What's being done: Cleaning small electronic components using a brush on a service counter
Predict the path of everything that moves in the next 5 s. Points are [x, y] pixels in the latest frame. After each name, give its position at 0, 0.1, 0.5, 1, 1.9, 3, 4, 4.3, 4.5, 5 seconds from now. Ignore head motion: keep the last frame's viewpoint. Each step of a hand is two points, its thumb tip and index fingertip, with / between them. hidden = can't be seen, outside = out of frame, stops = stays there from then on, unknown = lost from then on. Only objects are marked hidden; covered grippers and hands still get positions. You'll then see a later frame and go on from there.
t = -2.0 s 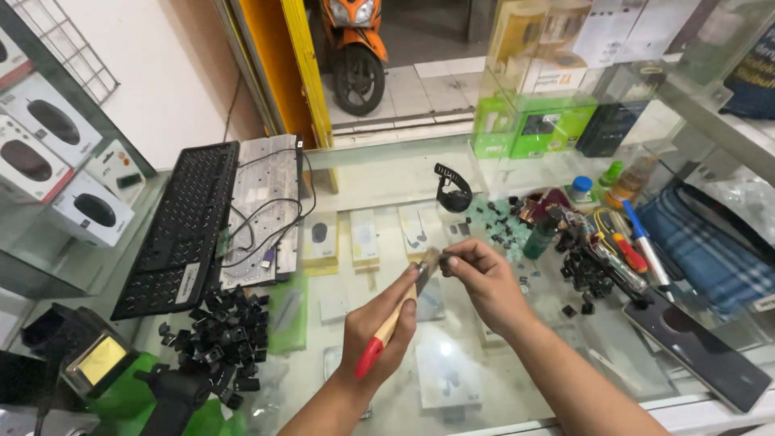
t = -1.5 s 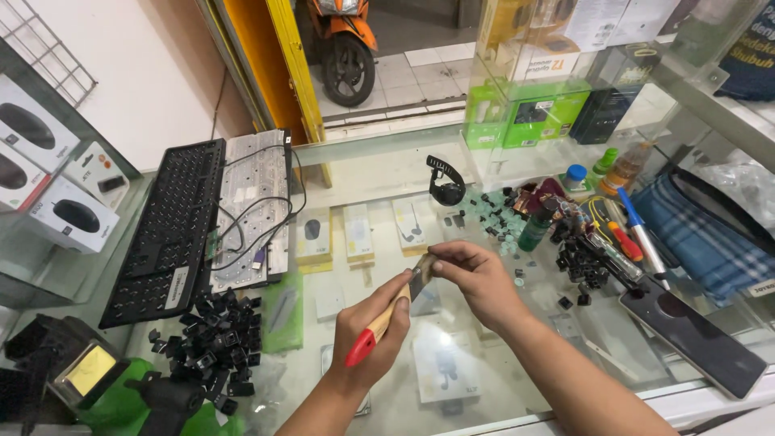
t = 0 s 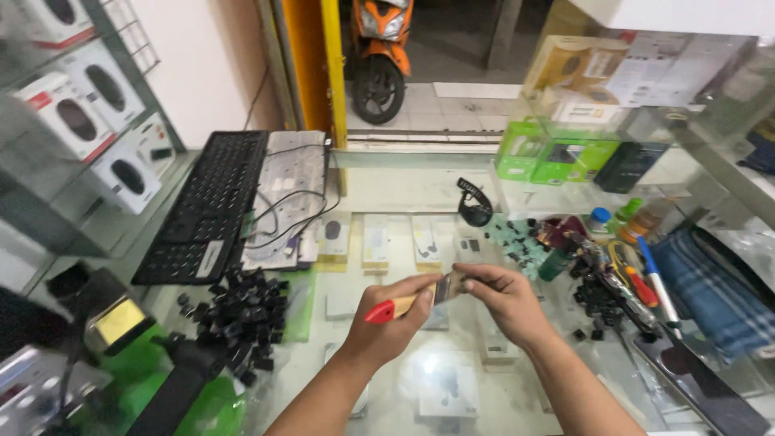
wooden brush with red tip: [413, 300] [406, 305] [412, 284] [419, 279] [405, 289] [415, 299] [421, 310] stops
black keycap: [460, 281] [464, 283] [471, 267] [261, 327] hidden hidden hidden hidden hidden hidden
black keycap: hidden hidden hidden hidden [625, 315] [459, 269] [472, 276] stops
left hand: [426, 297]/[440, 279] [422, 292]/[436, 274] [418, 282]/[429, 263] [413, 286]/[429, 254] [419, 284]/[428, 264] [433, 295]/[439, 276] [441, 307]/[449, 282] stops
right hand: [463, 285]/[456, 268] [469, 282]/[464, 266] [482, 275]/[476, 255] [266, 332]/[257, 325] [629, 323]/[624, 309] [463, 277]/[463, 252] [477, 281]/[471, 269] stops

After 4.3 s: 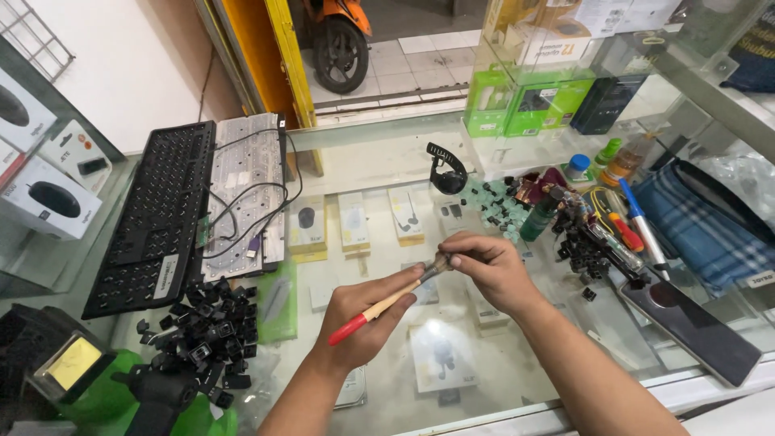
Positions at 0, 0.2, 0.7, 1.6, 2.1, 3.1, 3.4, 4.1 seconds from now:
wooden brush with red tip: [387, 303] [390, 306] [388, 301] [373, 296] [386, 294] [381, 291] [376, 301] [397, 306]
left hand: [411, 298]/[417, 270] [412, 299]/[417, 272] [408, 296]/[412, 268] [391, 288]/[394, 258] [402, 288]/[405, 261] [399, 285]/[401, 260] [393, 284]/[394, 253] [409, 292]/[416, 264]
right hand: [450, 259]/[442, 249] [449, 261]/[442, 250] [450, 261]/[441, 250] [444, 262]/[434, 246] [441, 254]/[429, 235] [440, 259]/[423, 244] [437, 261]/[422, 251] [446, 251]/[428, 252]

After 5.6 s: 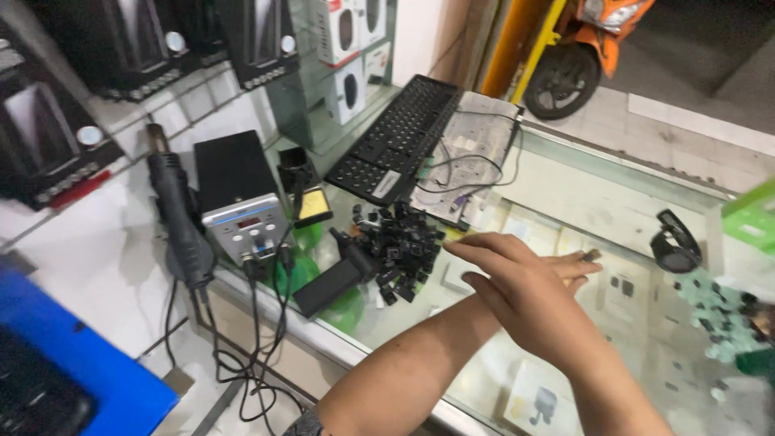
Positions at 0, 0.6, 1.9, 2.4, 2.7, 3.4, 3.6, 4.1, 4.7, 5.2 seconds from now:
wooden brush with red tip: [572, 269] [575, 293] [609, 343] [624, 355] [623, 351] [629, 347] [627, 351] [630, 343] [620, 342] [603, 312]
black keycap: hidden outside [666, 322] [682, 322] [688, 321] [673, 322] [671, 320] [678, 326] [673, 328] [664, 331]
left hand: [582, 283]/[602, 267] [596, 294]/[616, 280] [633, 343]/[658, 324] [638, 348]/[671, 329] [644, 349]/[677, 325] [646, 347]/[672, 328] [642, 349]/[673, 336] [654, 341]/[674, 318] [652, 347]/[672, 334] [632, 310]/[646, 300]
right hand: [467, 278]/[446, 247] outside [668, 324]/[659, 310] [682, 327]/[677, 310] [685, 325]/[682, 302] [682, 327]/[674, 312] [685, 329]/[679, 318] [686, 330]/[674, 316] [678, 333]/[677, 328] [669, 341]/[671, 325]

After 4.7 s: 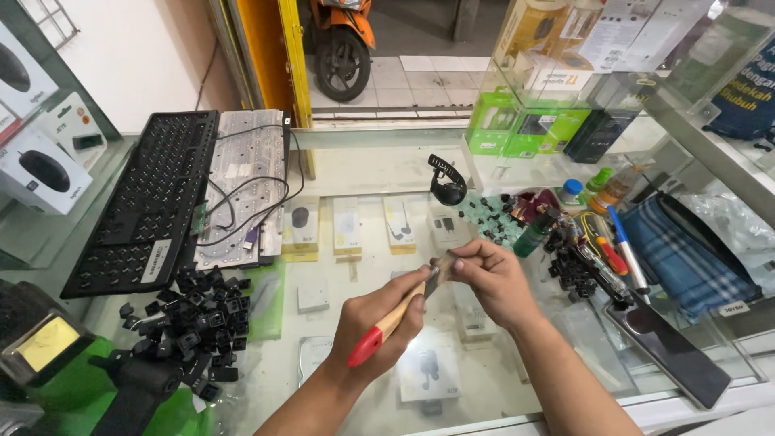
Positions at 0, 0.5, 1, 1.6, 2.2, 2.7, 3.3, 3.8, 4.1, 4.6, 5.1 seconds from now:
wooden brush with red tip: [398, 312] [382, 290] [399, 293] [394, 297] [394, 298] [391, 287] [386, 275] [383, 268] [369, 275] [383, 289] [396, 296]
black keycap: hidden hidden hidden hidden hidden hidden hidden hidden hidden [589, 302] [531, 286]
left hand: [420, 303]/[431, 281] [398, 277]/[407, 260] [408, 290]/[420, 268] [407, 293]/[421, 276] [405, 294]/[421, 273] [412, 299]/[425, 275] [396, 268]/[401, 261] [391, 270]/[397, 242] [380, 274]/[392, 250] [400, 283]/[408, 264] [413, 294]/[425, 276]
right hand: [454, 263]/[453, 258] [460, 268]/[456, 254] [461, 265]/[453, 247] [456, 275]/[447, 257] [461, 283]/[450, 249] [453, 286]/[442, 257] [307, 294]/[282, 287] [198, 308]/[171, 305] [423, 346]/[407, 334] [582, 310]/[587, 300] [541, 284]/[537, 272]

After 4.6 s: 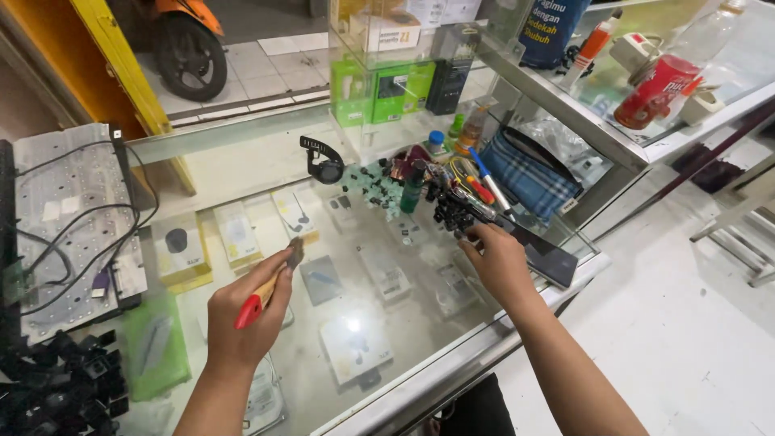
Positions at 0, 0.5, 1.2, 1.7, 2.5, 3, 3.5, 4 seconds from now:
wooden brush with red tip: [269, 286] [283, 289] [296, 304] [299, 307] [311, 302] [308, 305] [310, 303] [303, 306]
black keycap: [466, 236] [412, 237] [331, 237] [337, 236] stops
left hand: [285, 275]/[289, 253] [300, 280]/[306, 259] [314, 284]/[317, 256] [317, 283]/[318, 256] [323, 287]/[326, 264] [322, 286]/[324, 259] [322, 289]/[325, 261] [317, 289]/[325, 267]
right hand: [463, 245]/[465, 235] [419, 234]/[414, 223] [335, 240]/[327, 229] [342, 235]/[332, 224] [345, 238]/[341, 229] [346, 241]/[347, 217] [345, 241]/[336, 224] [347, 242]/[347, 230]

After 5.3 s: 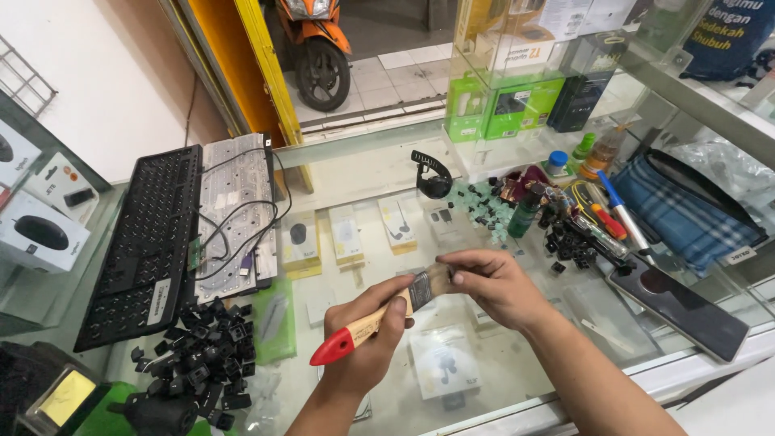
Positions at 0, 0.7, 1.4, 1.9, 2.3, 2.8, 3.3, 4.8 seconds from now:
wooden brush with red tip: [381, 316] [398, 312] [397, 285] [399, 272] [380, 271] [360, 281] [359, 278] [377, 299]
black keycap: [451, 274] [447, 273] [452, 260] [211, 354] hidden hidden hidden hidden
black keycap: hidden hidden hidden hidden hidden hidden [575, 252] [425, 260]
left hand: [398, 302]/[410, 282] [411, 307]/[420, 281] [395, 290]/[409, 267] [407, 273]/[407, 247] [391, 269]/[391, 250] [367, 274]/[369, 247] [367, 273]/[368, 244] [392, 289]/[394, 264]
right hand: [453, 276]/[440, 257] [450, 276]/[440, 264] [457, 260]/[449, 250] [230, 362]/[211, 345] [222, 356]/[199, 354] [562, 282]/[552, 263] [571, 258]/[576, 244] [433, 262]/[414, 249]

